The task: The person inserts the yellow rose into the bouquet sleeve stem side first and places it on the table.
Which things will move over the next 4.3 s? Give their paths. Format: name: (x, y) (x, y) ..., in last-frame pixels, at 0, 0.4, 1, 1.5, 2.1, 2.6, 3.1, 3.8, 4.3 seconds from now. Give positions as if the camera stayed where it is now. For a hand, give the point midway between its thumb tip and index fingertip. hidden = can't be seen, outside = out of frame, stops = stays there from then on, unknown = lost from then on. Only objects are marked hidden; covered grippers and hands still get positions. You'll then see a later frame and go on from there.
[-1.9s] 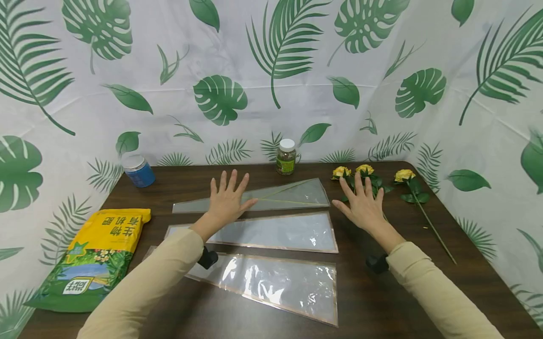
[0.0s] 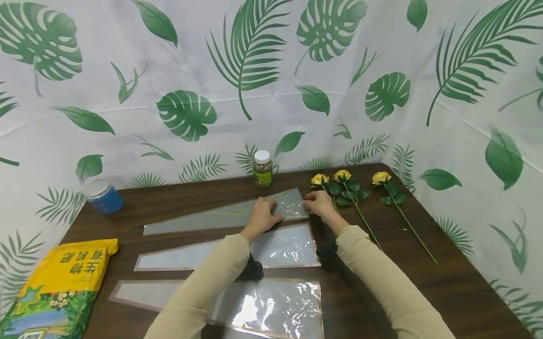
yellow rose: (332, 199) (332, 199) (332, 199) (332, 199) (332, 199) (332, 199) (341, 212) (356, 168) (346, 171)
grey-green bouquet sleeve: (236, 215) (236, 214) (233, 216) (231, 217) (230, 216) (225, 222) stops
left hand: (282, 209) (283, 207) (288, 199) (290, 202) (282, 197) (282, 198) (283, 199) (286, 201) (287, 202)
right hand: (307, 199) (304, 201) (297, 199) (297, 200) (302, 201) (346, 208) (341, 218) (346, 177) (338, 173)

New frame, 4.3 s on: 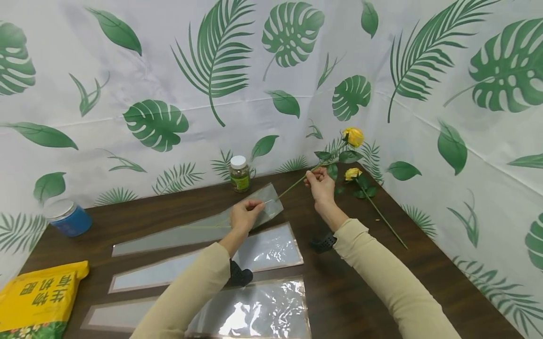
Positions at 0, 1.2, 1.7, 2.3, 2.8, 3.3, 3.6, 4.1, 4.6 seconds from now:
yellow rose: (316, 169) (287, 187) (286, 188) (280, 195) (274, 197) (269, 198) (269, 198) (268, 200) (260, 206)
right hand: (312, 172) (291, 181) (294, 184) (297, 188) (293, 192) (286, 191) (293, 185) (301, 181) (291, 191)

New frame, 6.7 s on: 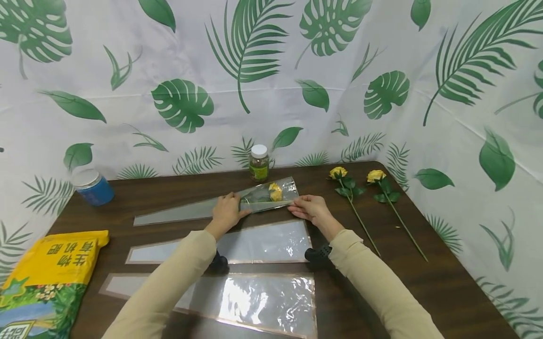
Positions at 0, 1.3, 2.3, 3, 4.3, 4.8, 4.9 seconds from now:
pale blue bouquet sleeve: (231, 246) (231, 246) (225, 237) (228, 233) (226, 244) stops
left hand: (249, 204) (284, 244) (289, 227) stops
right hand: (297, 200) (316, 236) (299, 228) (302, 226) (354, 211) stops

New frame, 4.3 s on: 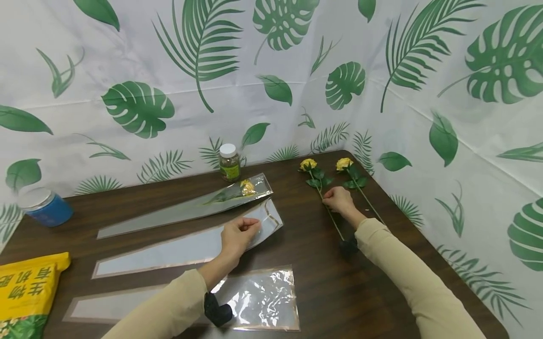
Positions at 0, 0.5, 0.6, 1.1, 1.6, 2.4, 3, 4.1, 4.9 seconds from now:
yellow rose: (324, 201) (321, 202) (321, 199) (318, 175) (310, 181) (281, 203) (288, 200) (274, 207) (264, 215)
left hand: (261, 224) (262, 224) (262, 224) (262, 223) (263, 222) (266, 218) (266, 220) (265, 216) (269, 213)
right hand: (326, 200) (326, 203) (323, 200) (321, 173) (313, 179) (281, 202) (296, 192) (297, 191) (287, 200)

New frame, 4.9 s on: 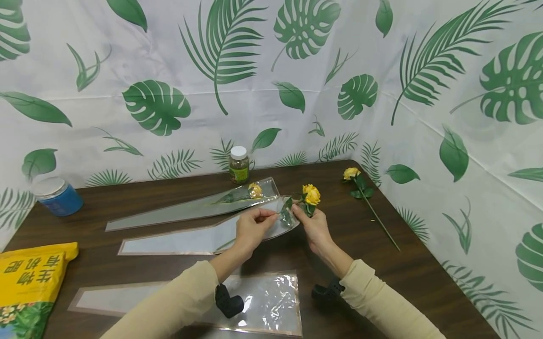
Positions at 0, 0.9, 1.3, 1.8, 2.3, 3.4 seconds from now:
yellow rose: (274, 218) (264, 220) (254, 226) (247, 227) (232, 229) (229, 234)
left hand: (278, 216) (278, 214) (278, 214) (276, 214) (274, 214) (246, 233)
right hand: (296, 205) (310, 200) (302, 206) (297, 214) (290, 220) (297, 230)

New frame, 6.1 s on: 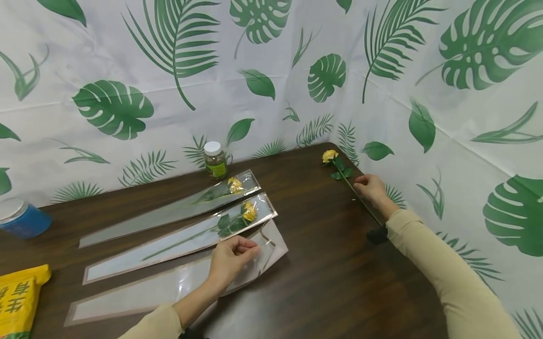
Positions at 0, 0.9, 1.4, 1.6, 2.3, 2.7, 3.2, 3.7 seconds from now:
yellow rose: (355, 190) (317, 173) (305, 193) (294, 207) (278, 223) (285, 219) (268, 234) (263, 235)
pale pink bouquet sleeve: (187, 281) (180, 269) (175, 266) (173, 264) (171, 271) (170, 271) (170, 275) (167, 277)
left hand: (260, 247) (260, 245) (262, 241) stops
right hand: (356, 184) (317, 175) (304, 193) (293, 208) (286, 210) (296, 203) (284, 219) (299, 203)

